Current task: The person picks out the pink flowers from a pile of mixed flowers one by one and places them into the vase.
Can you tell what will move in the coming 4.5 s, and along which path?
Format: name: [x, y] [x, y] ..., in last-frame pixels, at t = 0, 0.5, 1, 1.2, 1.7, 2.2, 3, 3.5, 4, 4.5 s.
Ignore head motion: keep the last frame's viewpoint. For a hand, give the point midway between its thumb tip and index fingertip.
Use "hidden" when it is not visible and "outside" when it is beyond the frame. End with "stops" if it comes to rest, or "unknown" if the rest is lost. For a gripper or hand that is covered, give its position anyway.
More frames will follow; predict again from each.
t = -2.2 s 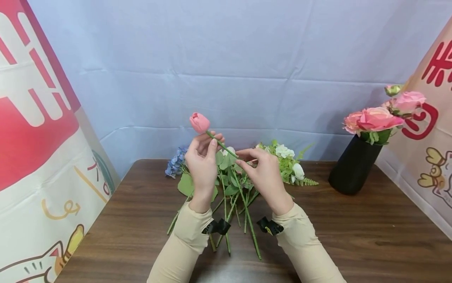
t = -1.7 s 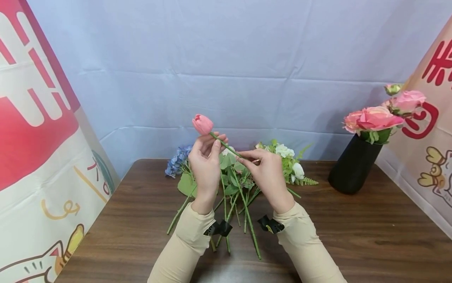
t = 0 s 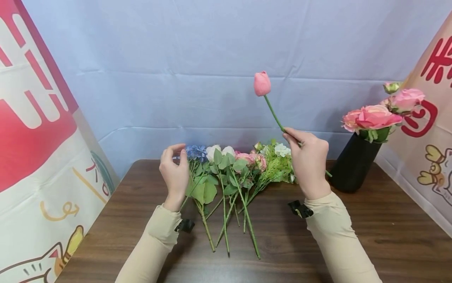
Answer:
pink tulip: [268, 104] [291, 93] [307, 89] [315, 87] [342, 85] [380, 77] [421, 69] [446, 56] [451, 81] [450, 74]
left hand: [190, 148] [177, 152] [167, 158] [163, 160] [154, 163] [154, 167] [155, 172] [152, 175] [149, 177] [146, 177]
right hand: [288, 129] [306, 121] [321, 117] [328, 116] [349, 113] [377, 107] [415, 100] [435, 93] [451, 85] unknown

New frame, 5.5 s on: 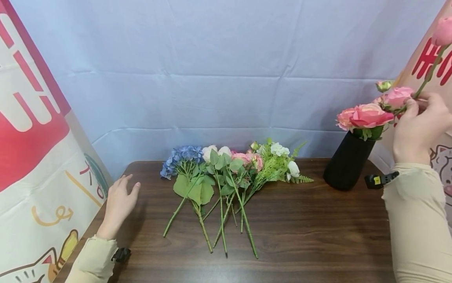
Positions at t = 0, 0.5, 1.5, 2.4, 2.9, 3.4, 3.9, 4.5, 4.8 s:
pink tulip: [436, 61] [423, 79] [421, 93] [426, 93] [423, 101] [416, 104] [409, 101] [401, 105] [401, 105]
right hand: [420, 93] [409, 106] [412, 100] [425, 91] [418, 106] [413, 111] [404, 114] [397, 121] [396, 122]

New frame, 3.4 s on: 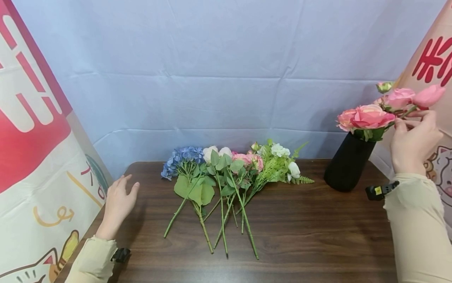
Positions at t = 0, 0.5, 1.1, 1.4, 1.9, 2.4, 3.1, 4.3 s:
pink tulip: [417, 105] [410, 102] [401, 106] stops
right hand: [414, 112] [404, 115] [397, 121] [397, 122] [395, 123] [396, 122] [410, 113] [357, 114]

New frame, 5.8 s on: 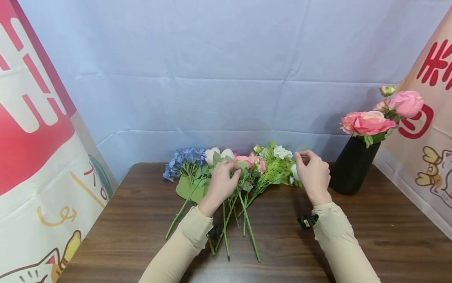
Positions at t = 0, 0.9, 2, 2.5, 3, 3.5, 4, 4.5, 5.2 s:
pink peony stem with two blooms and a bud: [244, 170] [244, 170] [244, 172] [244, 171] [244, 169] [244, 168] [235, 157] [228, 155] [225, 145]
white rose with long leafy stem: [229, 161] [218, 173] [211, 167] stops
left hand: [247, 169] [227, 190] [246, 177] [247, 178] [242, 174] [241, 173] [237, 163] [232, 158] [230, 152]
right hand: [301, 153] [296, 152] [294, 153] [293, 154] [293, 154] [293, 155] [290, 154] [278, 152] [266, 150]

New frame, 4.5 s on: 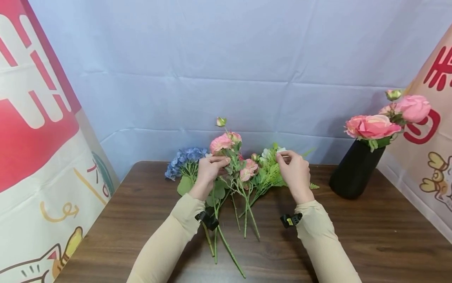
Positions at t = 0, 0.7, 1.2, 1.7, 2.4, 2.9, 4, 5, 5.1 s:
pink peony stem with two blooms and a bud: [231, 156] [227, 146] [229, 139] [233, 138] [237, 140] [240, 141] [251, 131] [284, 112] [288, 110]
left hand: [234, 158] [232, 153] [236, 149] [241, 149] [246, 151] [248, 153] [229, 157] [195, 167] [192, 168]
right hand: [281, 154] [269, 152] [258, 152] [250, 157] [253, 158] [255, 158] [266, 146] [296, 129] [300, 128]

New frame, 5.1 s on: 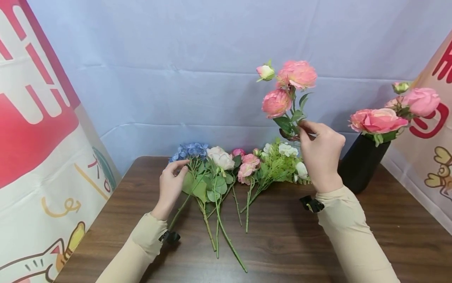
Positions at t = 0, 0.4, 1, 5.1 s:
pink peony stem with two blooms and a bud: [292, 105] [304, 101] [318, 95] [445, 85]
left hand: [193, 164] [180, 162] [166, 165] [149, 172]
right hand: [303, 123] [316, 120] [330, 114] outside

